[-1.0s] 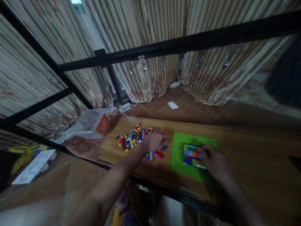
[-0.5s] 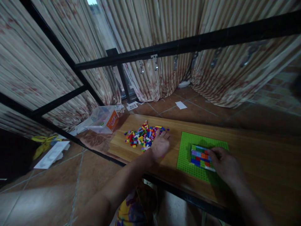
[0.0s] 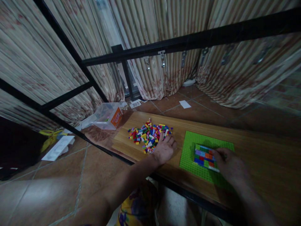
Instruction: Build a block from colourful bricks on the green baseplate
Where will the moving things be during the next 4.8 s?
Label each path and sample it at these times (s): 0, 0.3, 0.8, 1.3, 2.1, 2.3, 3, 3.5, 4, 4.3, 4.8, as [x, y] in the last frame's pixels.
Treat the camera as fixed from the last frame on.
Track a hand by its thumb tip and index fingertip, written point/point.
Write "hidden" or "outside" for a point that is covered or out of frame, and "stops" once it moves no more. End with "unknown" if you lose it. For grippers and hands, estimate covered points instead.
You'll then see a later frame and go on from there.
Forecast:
long white brick: hidden hidden [158, 149] [158, 149] [158, 149] [158, 149] [187, 143] [197, 141] [203, 145] [206, 145] [207, 145]
left hand: [175, 148]/[176, 144] [174, 150]/[176, 145] [157, 161]/[149, 137] [152, 152]/[148, 130] [158, 156]/[161, 145] [159, 156]/[161, 146] [189, 152]/[190, 140] [193, 147]/[203, 138] [199, 146]/[208, 139] [198, 144]/[206, 138] [193, 143]/[199, 139]
right hand: [213, 151]/[214, 155] [212, 151]/[214, 155] [213, 151]/[215, 155] [213, 152]/[215, 156] [213, 152]/[214, 155] [213, 151]/[214, 155] [222, 149]/[220, 150] [223, 148]/[220, 149] [210, 147]/[207, 144] [214, 147]/[209, 145] [215, 147]/[210, 146]

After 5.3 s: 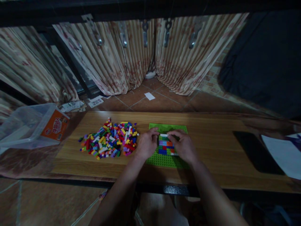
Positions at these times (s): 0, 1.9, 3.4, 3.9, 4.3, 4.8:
long white brick: hidden hidden [163, 140] [177, 143] [171, 153] [172, 153]
right hand: [169, 135]/[167, 135] [169, 136]/[167, 135] [168, 142]/[164, 137] [182, 145]/[180, 145] [177, 154]/[175, 154] [177, 154]/[177, 156]

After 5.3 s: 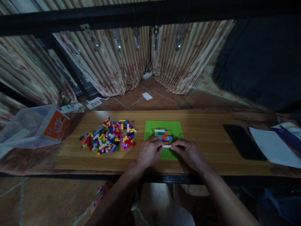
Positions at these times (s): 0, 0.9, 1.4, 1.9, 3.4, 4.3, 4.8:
long red brick: [131, 144] [131, 144] [129, 143] [130, 139] [160, 130] stops
left hand: [163, 147]/[165, 149] [130, 138]/[132, 133] [128, 147]/[131, 145] [127, 141]/[130, 141] [150, 126]/[153, 128] [155, 130]/[157, 130] [154, 130]/[157, 131]
right hand: [171, 147]/[170, 148] [178, 132]/[176, 135] [174, 133]/[173, 135] [175, 132]/[173, 134] [165, 131]/[163, 132] [164, 131]/[164, 131] [163, 129]/[162, 131]

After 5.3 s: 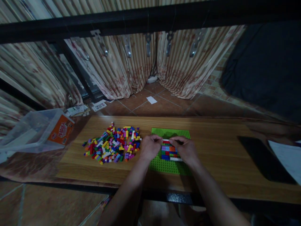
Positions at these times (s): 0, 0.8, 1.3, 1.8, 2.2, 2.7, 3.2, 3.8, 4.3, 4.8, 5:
white brick: hidden hidden hidden hidden hidden [138, 131] [152, 132] [145, 136] [115, 133] [131, 138] [140, 141]
small red and blue brick piece: hidden hidden hidden hidden hidden hidden [156, 134] [150, 136] [137, 140] hidden hidden
left hand: [161, 140]/[164, 141] [165, 138]/[164, 142] [140, 133]/[144, 131] [131, 138]/[133, 137] [130, 138]/[133, 138] [133, 136]/[136, 134] [152, 138]/[148, 137] [147, 140]/[147, 140] [115, 134]/[115, 134] [128, 138]/[128, 138] [138, 138]/[139, 141]
right hand: [171, 140]/[169, 140] [171, 139]/[171, 141] [173, 140]/[171, 142] [172, 141]/[171, 142] [172, 142]/[170, 142] [173, 138]/[172, 138] [154, 138]/[154, 133] [146, 138]/[147, 135] [134, 140]/[132, 137] [136, 140]/[132, 135] [142, 141]/[139, 139]

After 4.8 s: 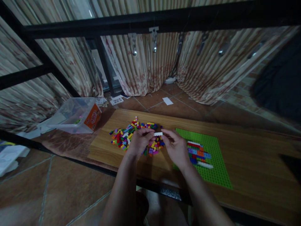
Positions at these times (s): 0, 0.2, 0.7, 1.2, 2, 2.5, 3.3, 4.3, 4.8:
white brick: [159, 134] [170, 137] [213, 154] [211, 152] [206, 148] [201, 149] [202, 150] stops
left hand: [157, 133]/[155, 133] [169, 134]/[167, 137] [192, 151]/[190, 156] [186, 146]/[187, 149] [187, 147]/[192, 149] [192, 148]/[197, 145] [198, 150]/[198, 151] [165, 127]/[166, 128] [137, 120]/[137, 118]
right hand: [164, 136]/[160, 131] [173, 138]/[168, 135] [222, 156]/[217, 155] [219, 154]/[214, 154] [213, 150]/[209, 150] [208, 150]/[203, 150] [205, 149]/[205, 149] [219, 142]/[215, 145] [199, 142]/[195, 143]

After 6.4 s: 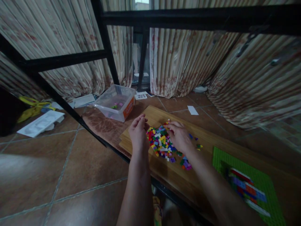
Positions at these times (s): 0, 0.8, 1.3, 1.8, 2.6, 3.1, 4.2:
light blue brick: hidden [165, 125] [183, 136] [182, 141] [188, 142] [195, 149] [254, 185]
left hand: [146, 117]/[145, 115] [158, 122]/[158, 122] [185, 136]/[182, 140] [183, 138]/[183, 141] [186, 139]/[186, 144] [176, 142]/[178, 143] [245, 180]/[244, 179]
right hand: [169, 130]/[163, 128] [168, 127]/[162, 126] [185, 138]/[182, 135] [186, 144]/[181, 142] [188, 144]/[186, 148] [197, 153]/[194, 152] [267, 193]/[256, 189]

